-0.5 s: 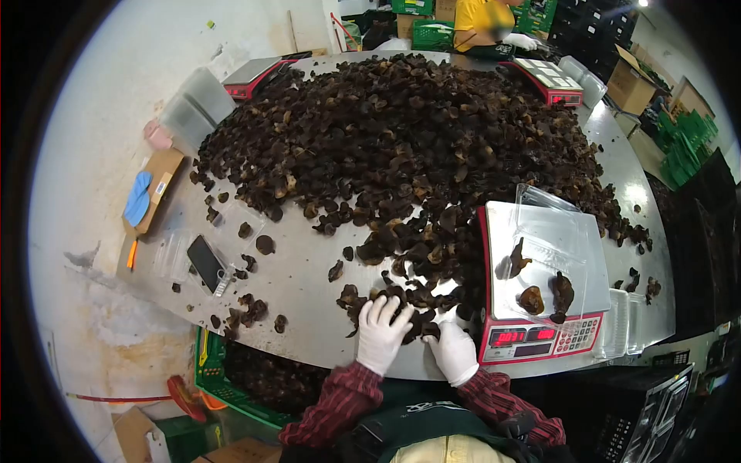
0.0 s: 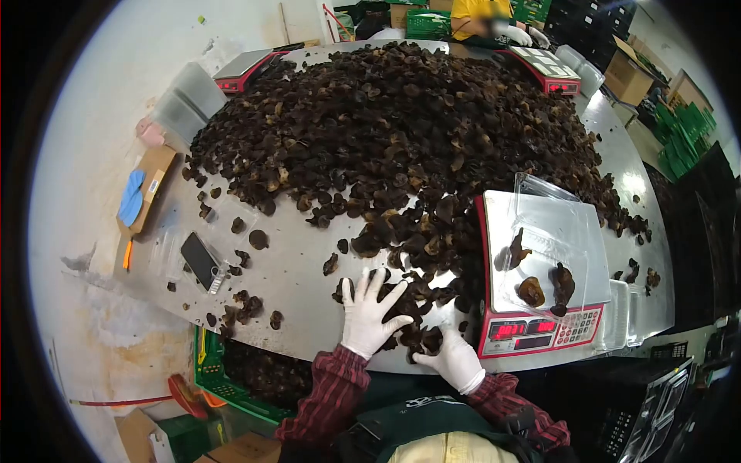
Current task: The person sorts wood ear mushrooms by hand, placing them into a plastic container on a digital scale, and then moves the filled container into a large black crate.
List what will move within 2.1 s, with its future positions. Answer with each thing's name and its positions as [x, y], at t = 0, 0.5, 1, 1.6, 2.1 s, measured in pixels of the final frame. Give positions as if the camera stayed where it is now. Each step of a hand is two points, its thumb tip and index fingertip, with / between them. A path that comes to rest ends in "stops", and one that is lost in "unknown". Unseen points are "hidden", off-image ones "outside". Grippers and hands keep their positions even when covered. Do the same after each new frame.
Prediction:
handful of dark wood ear mushrooms: [421, 337] [400, 316] [577, 265] [541, 283] [541, 283]
small bunch of wood ear mushrooms: hidden hidden hidden [423, 235] [550, 248]
clear plastic container: [540, 259] [540, 259] [540, 259] [553, 267] [545, 270]
left hand: [413, 321]/[401, 288] [413, 307]/[408, 302] [582, 276]/[580, 264] [430, 255]/[433, 240] [546, 249]/[550, 239]
right hand: [418, 355]/[442, 325] [398, 325]/[403, 310] [549, 289]/[567, 273] [589, 293]/[593, 288] [576, 287]/[571, 285]

